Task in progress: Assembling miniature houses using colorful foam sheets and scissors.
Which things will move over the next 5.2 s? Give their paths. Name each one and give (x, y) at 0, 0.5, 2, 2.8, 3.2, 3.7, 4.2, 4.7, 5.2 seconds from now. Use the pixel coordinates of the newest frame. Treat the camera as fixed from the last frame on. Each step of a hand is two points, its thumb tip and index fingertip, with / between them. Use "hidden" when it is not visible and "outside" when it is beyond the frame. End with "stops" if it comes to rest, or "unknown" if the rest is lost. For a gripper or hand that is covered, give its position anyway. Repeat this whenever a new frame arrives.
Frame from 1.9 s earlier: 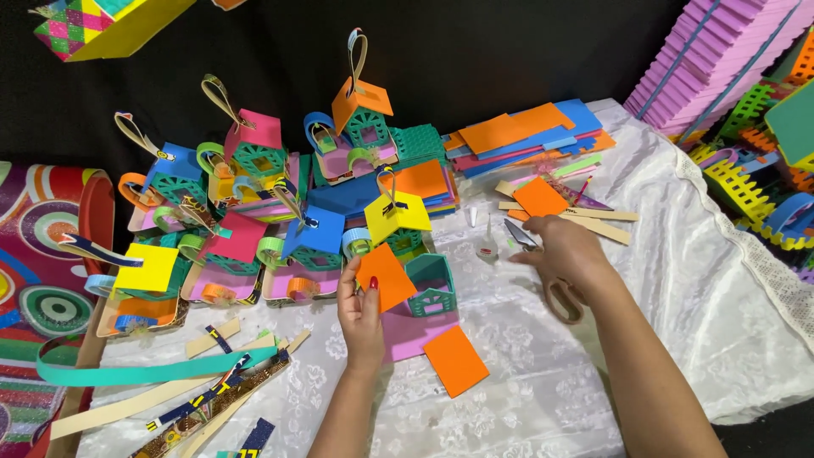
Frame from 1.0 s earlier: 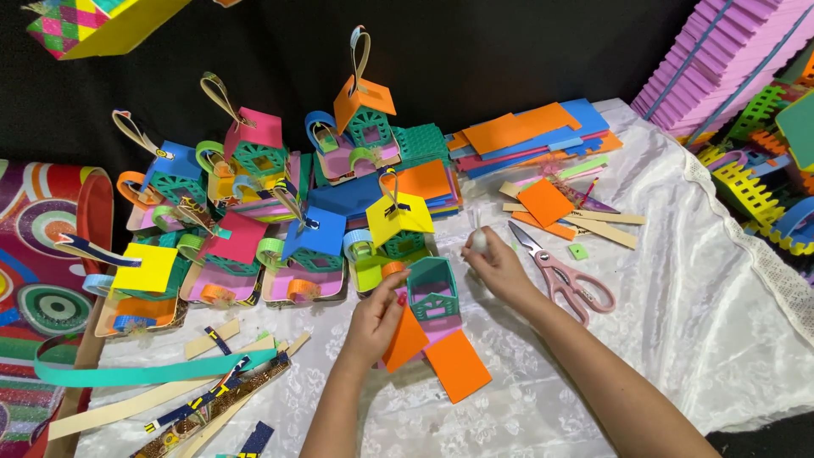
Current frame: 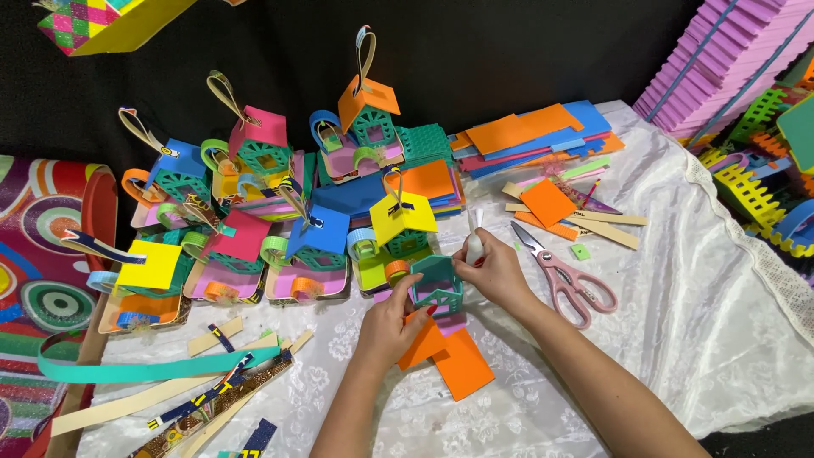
small white glue bottle: (474, 248) (484, 246) (496, 243) (499, 234) (499, 234) (500, 232) (497, 232) stops
left hand: (431, 307)/(420, 276) (433, 315)/(427, 275) (426, 320)/(421, 295) (424, 312)/(432, 303) stops
right hand: (454, 265)/(465, 256) (459, 265)/(472, 254) (493, 251)/(486, 236) (504, 235)/(495, 224) (505, 234)/(495, 223) (509, 229)/(495, 222) (514, 224)/(499, 219) (509, 223)/(495, 220) (507, 222)/(494, 220)

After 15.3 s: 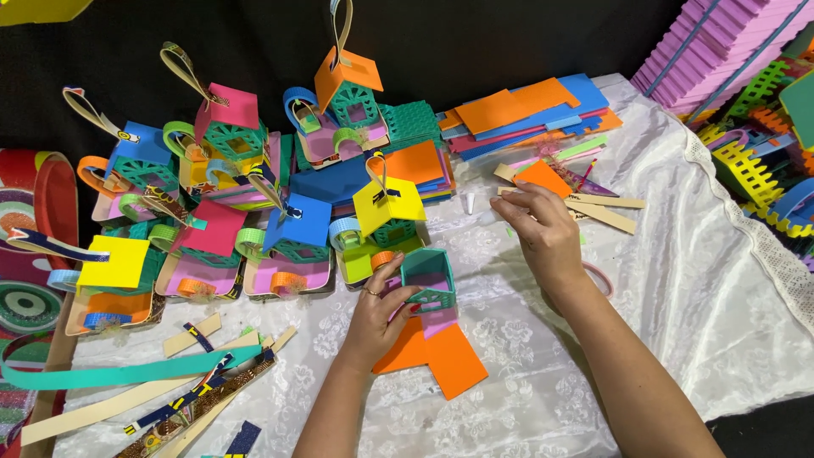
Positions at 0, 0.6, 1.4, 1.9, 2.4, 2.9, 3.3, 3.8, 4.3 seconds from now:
right hand: (506, 204)/(492, 204) (506, 203)/(493, 203) (504, 201)/(488, 202) (507, 201)/(491, 202) (505, 202)/(489, 204) (511, 208)/(498, 206) (517, 208)/(503, 207) stops

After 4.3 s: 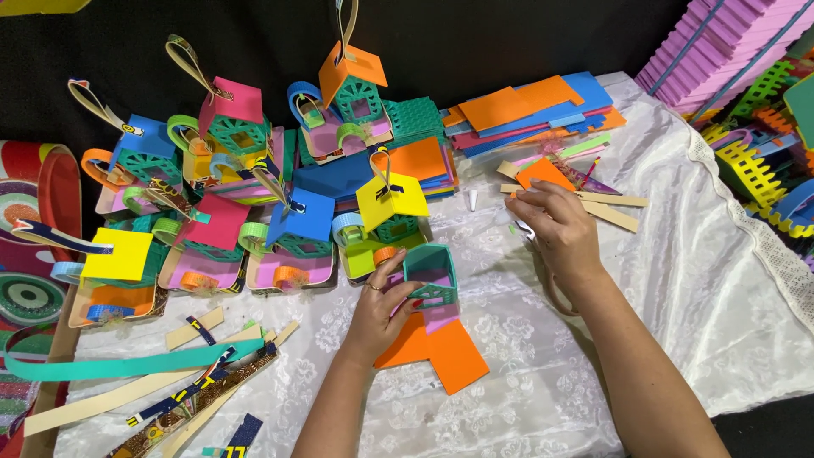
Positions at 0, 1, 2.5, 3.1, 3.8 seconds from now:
small white glue bottle: (506, 216) (507, 226) (504, 235) (504, 235) (505, 225)
right hand: (522, 205)/(507, 206) (522, 212)/(504, 214) (513, 224)/(499, 223) (513, 224)/(500, 223) (516, 211)/(503, 212)

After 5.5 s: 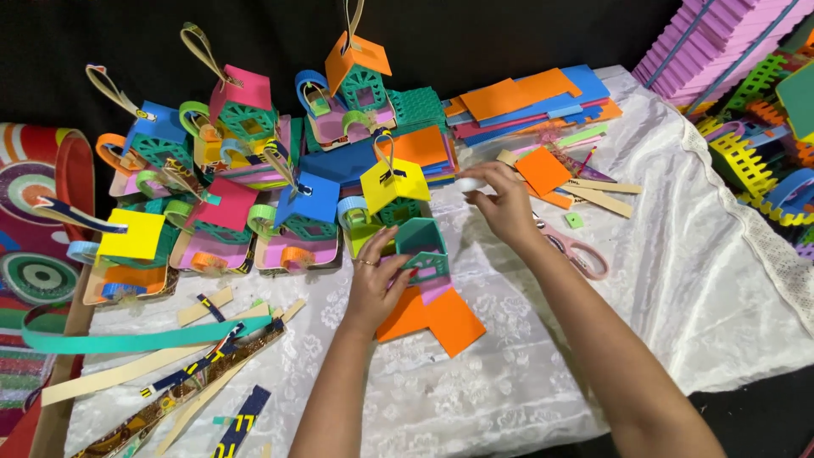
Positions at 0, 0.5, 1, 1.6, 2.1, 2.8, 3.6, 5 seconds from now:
small white glue bottle: (469, 184) (475, 210) stops
right hand: (468, 191)/(461, 172) (478, 210)/(468, 202) (486, 199)/(474, 198) (486, 197)/(473, 199) (488, 197)/(475, 199) stops

